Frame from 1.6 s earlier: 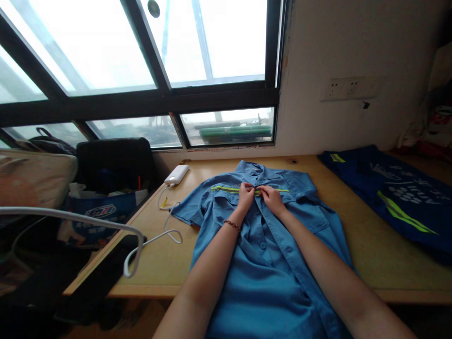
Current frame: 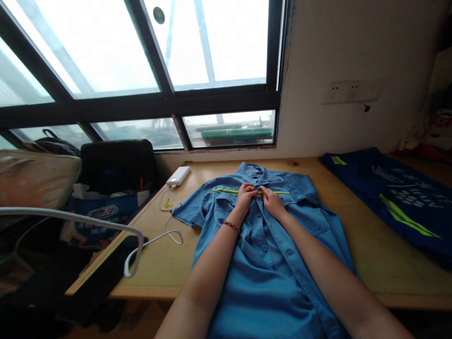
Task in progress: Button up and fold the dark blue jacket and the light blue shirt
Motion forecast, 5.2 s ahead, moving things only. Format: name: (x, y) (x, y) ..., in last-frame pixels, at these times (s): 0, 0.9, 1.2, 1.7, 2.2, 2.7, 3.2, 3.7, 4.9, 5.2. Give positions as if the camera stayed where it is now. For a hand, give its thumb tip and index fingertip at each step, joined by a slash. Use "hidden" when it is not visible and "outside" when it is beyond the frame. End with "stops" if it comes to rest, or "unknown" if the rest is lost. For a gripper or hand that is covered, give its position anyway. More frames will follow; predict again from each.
light blue shirt with yellow stripe: (266, 237) (268, 230) (265, 226) (265, 225) (267, 226) (267, 226) (266, 227) (266, 227) (267, 223) (269, 219)
left hand: (258, 191)/(252, 186) (258, 187)/(260, 172) (259, 201)/(261, 197) (261, 202)/(258, 201) (263, 200)/(260, 199) (264, 200)/(261, 201) (263, 198)/(257, 199) (261, 199)/(255, 198) (262, 195)/(268, 186) (264, 197)/(267, 182)
right hand: (265, 194)/(258, 186) (272, 206)/(269, 202) (271, 208)/(268, 205) (265, 197)/(260, 196) (268, 194)/(264, 203) (264, 205)/(261, 202) (263, 205)/(262, 199) (262, 205)/(262, 197) (274, 216)/(271, 213) (287, 206)/(278, 201)

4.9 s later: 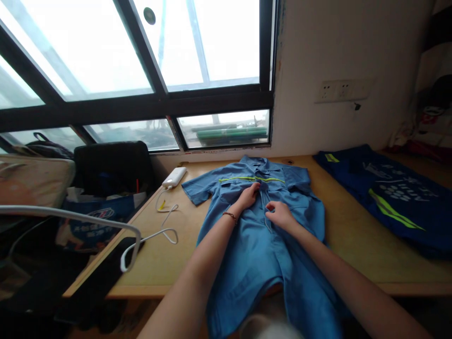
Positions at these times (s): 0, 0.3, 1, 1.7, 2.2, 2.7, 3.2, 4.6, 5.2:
left hand: (257, 194)/(262, 184) (258, 196)/(261, 181) (262, 209)/(262, 208) (266, 205)/(263, 203) (265, 199)/(264, 202) (263, 203)/(260, 200) (263, 204)/(257, 200) (263, 203)/(257, 197) (262, 200)/(258, 195)
right hand: (268, 214)/(264, 211) (280, 203)/(271, 199) (270, 209)/(265, 205) (269, 199)/(263, 204) (268, 206)/(263, 203) (267, 208)/(265, 203) (267, 205)/(265, 198) (268, 204)/(262, 195) (269, 202)/(267, 195)

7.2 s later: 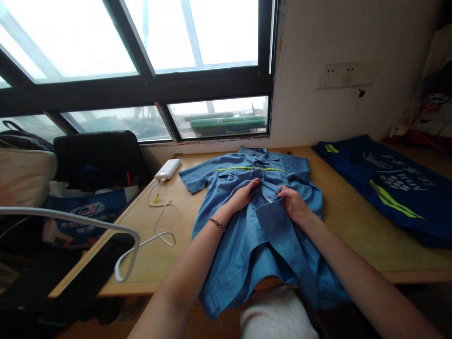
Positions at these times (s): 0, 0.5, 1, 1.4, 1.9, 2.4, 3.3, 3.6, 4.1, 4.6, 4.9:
left hand: (255, 197)/(260, 180) (264, 211)/(263, 207) (271, 207)/(264, 209) (267, 196)/(265, 195) (267, 195)/(265, 196) (267, 195)/(262, 197) (259, 195)/(257, 190) (263, 193)/(256, 186) (264, 196)/(256, 186) (263, 194)/(257, 188) (264, 195)/(258, 188)
right hand: (279, 194)/(275, 194) (282, 186)/(277, 185) unknown

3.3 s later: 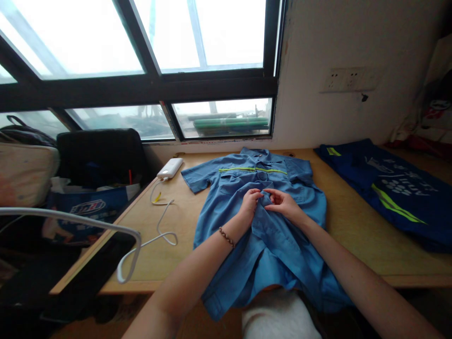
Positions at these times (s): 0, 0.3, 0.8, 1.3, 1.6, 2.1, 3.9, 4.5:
light blue shirt with yellow stripe: (263, 209) (263, 209) (263, 209) (263, 209) (263, 209) (264, 209) (261, 198) (261, 197)
left hand: (263, 196)/(260, 191) (268, 194)/(260, 187) (268, 197)/(260, 187) (267, 195)/(261, 188) (268, 196)/(262, 189) (266, 198)/(264, 187) (275, 212)/(280, 210) (275, 209)/(271, 209)
right hand: (266, 208)/(264, 191) (267, 207)/(262, 195) (266, 208)/(262, 193) (265, 206)/(265, 187) (266, 206)/(264, 189) (272, 198)/(274, 193) (287, 182)/(287, 185) (285, 182)/(283, 184)

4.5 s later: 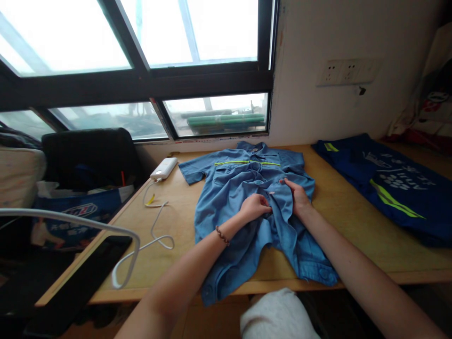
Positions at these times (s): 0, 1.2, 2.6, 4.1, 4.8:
light blue shirt with yellow stripe: (258, 197) (258, 197) (257, 197) (260, 201) (262, 214)
left hand: (272, 209)/(268, 209) (266, 194)/(263, 193) (263, 192)/(260, 191) (266, 198)/(263, 203) (168, 294)/(177, 277)
right hand: (282, 180)/(279, 182) (271, 192)/(268, 192) (265, 195)/(268, 192) (268, 191)/(274, 200) (397, 275)/(387, 256)

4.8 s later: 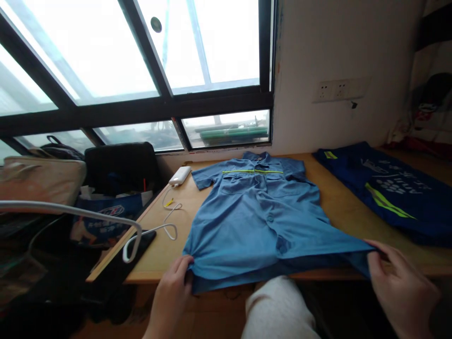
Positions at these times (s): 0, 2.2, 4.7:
light blue shirt with yellow stripe: (263, 209) (270, 243) hidden
left hand: (188, 271)/(195, 259) (247, 225)/(248, 217) unknown
right hand: (369, 254)/(363, 242) (314, 207)/(305, 194) (294, 194)/(292, 187)

